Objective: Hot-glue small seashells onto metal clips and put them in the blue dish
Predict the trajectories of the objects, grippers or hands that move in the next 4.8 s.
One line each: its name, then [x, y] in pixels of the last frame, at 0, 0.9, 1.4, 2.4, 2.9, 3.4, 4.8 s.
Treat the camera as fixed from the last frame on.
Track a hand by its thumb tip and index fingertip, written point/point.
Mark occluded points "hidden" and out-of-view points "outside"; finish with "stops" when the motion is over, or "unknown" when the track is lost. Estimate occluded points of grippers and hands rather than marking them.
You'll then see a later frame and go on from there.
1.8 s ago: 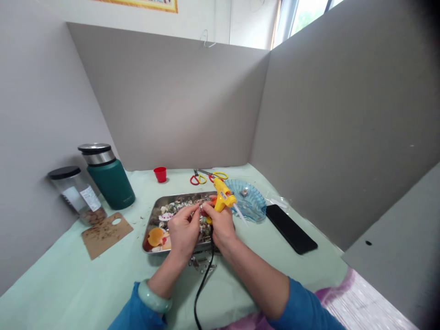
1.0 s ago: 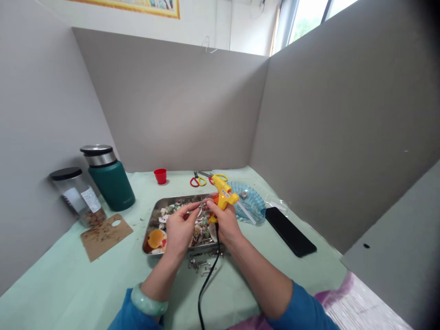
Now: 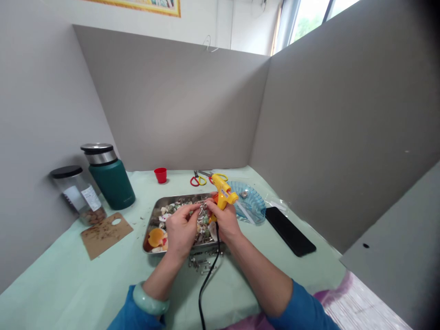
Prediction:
yellow hot glue gun: [223, 192] [223, 192] [223, 192] [224, 192] [225, 192] [224, 193] [207, 191]
small metal clip: [203, 204] [203, 204] [202, 203] [203, 203] [205, 203] [203, 203] [176, 191]
left hand: [198, 209]/[201, 206] [198, 208]/[201, 205] [197, 208]/[203, 205] [199, 209]/[203, 205] [202, 207]/[203, 205] [203, 205]/[202, 204] [177, 190]/[174, 195]
right hand: [208, 201]/[213, 195] [209, 201]/[213, 195] [207, 202]/[213, 195] [208, 201]/[213, 195] [209, 200]/[214, 195] [209, 200]/[214, 195] [200, 199]/[200, 200]

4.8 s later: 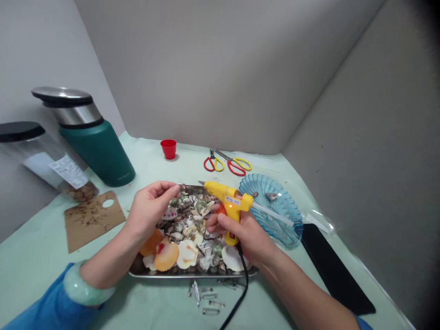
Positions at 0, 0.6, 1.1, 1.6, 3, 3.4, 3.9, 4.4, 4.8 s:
yellow hot glue gun: [231, 201] [237, 195] [237, 199] [249, 193] [226, 214] stops
small metal clip: [182, 187] [187, 193] [185, 193] [186, 193] [188, 194] stops
left hand: [184, 187]/[180, 190] [186, 195]/[183, 196] [186, 195]/[185, 195] [185, 195]/[182, 195] [185, 195]/[183, 196] stops
right hand: [219, 215]/[216, 210] [229, 205]/[221, 206] [227, 210]/[219, 211] [237, 201]/[232, 199] [213, 228]/[211, 231] [213, 228]/[213, 235] [213, 230]/[218, 240] [212, 231]/[214, 237] [212, 230]/[217, 241]

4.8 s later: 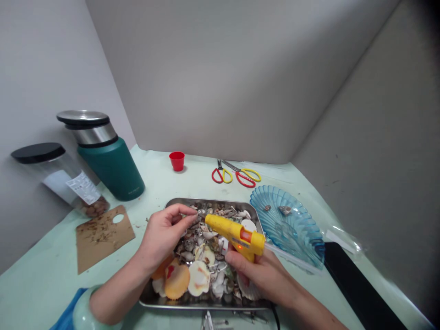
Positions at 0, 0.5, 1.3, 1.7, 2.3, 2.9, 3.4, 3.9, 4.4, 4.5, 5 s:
yellow hot glue gun: [237, 235] [237, 236] [237, 236] [238, 236] [238, 236] [237, 238] [239, 236] [253, 219] [249, 222] [249, 222] [257, 218]
small metal clip: [199, 215] [200, 214] [200, 215] [200, 213] [199, 214] [200, 214] [200, 214] [207, 219] [225, 240] [223, 238] [212, 236]
left hand: [198, 216]/[196, 216] [197, 216]/[195, 216] [198, 216]/[196, 215] [197, 215]/[195, 215] [197, 215]/[195, 215] [197, 215]/[196, 215] [197, 215]/[196, 216] [204, 221]/[203, 221] [223, 240]/[221, 240] [221, 235]/[216, 236] [212, 243]/[215, 229]
right hand: [226, 253]/[232, 265] [226, 253]/[232, 264] [226, 254]/[233, 265] [226, 253]/[229, 261] [226, 254]/[230, 262] [227, 253]/[230, 261] [227, 252]/[231, 263] [236, 230]/[234, 231] [235, 238]/[235, 252] [235, 238]/[235, 250] [240, 229]/[240, 239]

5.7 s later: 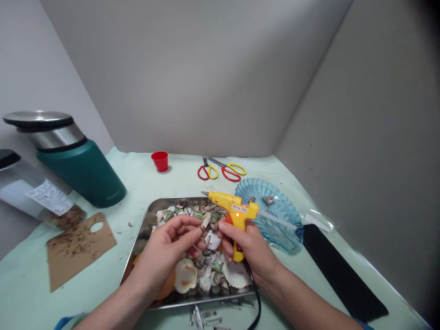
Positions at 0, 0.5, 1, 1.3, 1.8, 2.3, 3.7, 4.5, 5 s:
yellow hot glue gun: [235, 209] [235, 211] [235, 211] [233, 214] [233, 214] [232, 216] [230, 217] [235, 213] [235, 213]
small metal clip: [204, 227] [211, 230] [212, 230] [211, 231] [210, 233] [210, 231] [203, 239] [189, 228] [190, 228]
small brown speckled seashell: [216, 225] [213, 228] [213, 229] [211, 230] [209, 229] [210, 230] [202, 237] [191, 227] [192, 227]
left hand: [205, 229]/[202, 226] [211, 229]/[205, 227] [210, 231]/[203, 228] [209, 232]/[202, 229] [211, 236]/[206, 226] [210, 233]/[206, 227] [202, 236]/[199, 236] [190, 224]/[187, 228] [194, 228]/[188, 225]
right hand: [220, 223]/[222, 231] [219, 224]/[222, 234] [220, 224]/[222, 233] [216, 228]/[219, 236] [216, 228]/[219, 237] [215, 230]/[217, 237] [214, 234]/[215, 247] [218, 224]/[216, 227] [219, 225]/[217, 227]

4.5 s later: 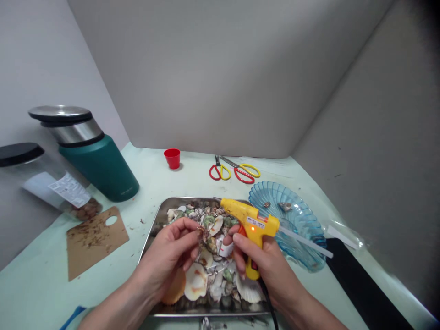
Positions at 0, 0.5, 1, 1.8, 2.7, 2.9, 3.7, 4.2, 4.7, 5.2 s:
yellow hot glue gun: [252, 222] [253, 221] [253, 221] [251, 221] [251, 221] [251, 221] [246, 224] [270, 220] stops
small metal clip: [202, 233] [203, 233] [202, 232] [197, 230] [199, 227] [200, 227] [208, 232] [225, 246] [238, 244] [230, 244]
small brown speckled seashell: [203, 232] [205, 232] [204, 232] [199, 230] [200, 226] [201, 226] [209, 232] [227, 244] [239, 243] [230, 241]
left hand: [204, 229]/[199, 232] [207, 234]/[201, 230] [206, 233]/[202, 232] [202, 231]/[197, 228] [202, 227]/[196, 228] [200, 227]/[198, 229] [208, 232]/[206, 238] [221, 249]/[224, 254] [228, 246]/[226, 252] [225, 244]/[221, 236]
right hand: [234, 233]/[230, 234] [235, 234]/[231, 234] [235, 233]/[232, 233] [234, 235]/[231, 234] [232, 234]/[229, 234] [233, 234]/[230, 234] [229, 239]/[226, 237] [248, 229]/[245, 226] [247, 233]/[243, 230] [246, 232]/[241, 230]

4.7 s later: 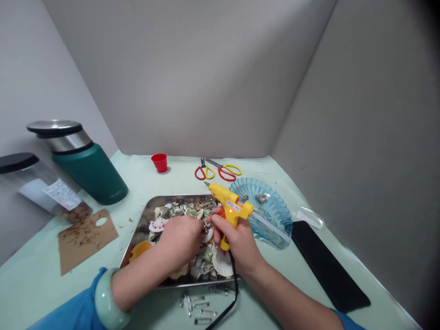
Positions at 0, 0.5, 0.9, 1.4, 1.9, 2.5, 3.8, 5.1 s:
yellow hot glue gun: [230, 204] [231, 204] [230, 204] [227, 205] [226, 205] [205, 222] [203, 224] [186, 239]
small metal clip: [207, 224] [195, 220] [183, 211] [185, 221] [187, 221] [225, 172] [268, 198] [261, 190]
small brown speckled seashell: [208, 223] [195, 218] [183, 210] [186, 219] [187, 220] [226, 171] [268, 197] [261, 189]
left hand: [205, 231]/[203, 237] [195, 224]/[195, 221] [183, 218]/[185, 212] [190, 225]/[188, 219] [191, 226]/[193, 217] [223, 178]/[224, 173] [218, 140]/[219, 147] [256, 190]/[255, 191]
right hand: [214, 214]/[214, 215] [214, 214]/[213, 214] [213, 213]/[213, 214] [210, 217]/[210, 218] [209, 217]/[210, 217] [199, 239]/[196, 237] [199, 239]/[200, 239] [190, 260]/[187, 237]

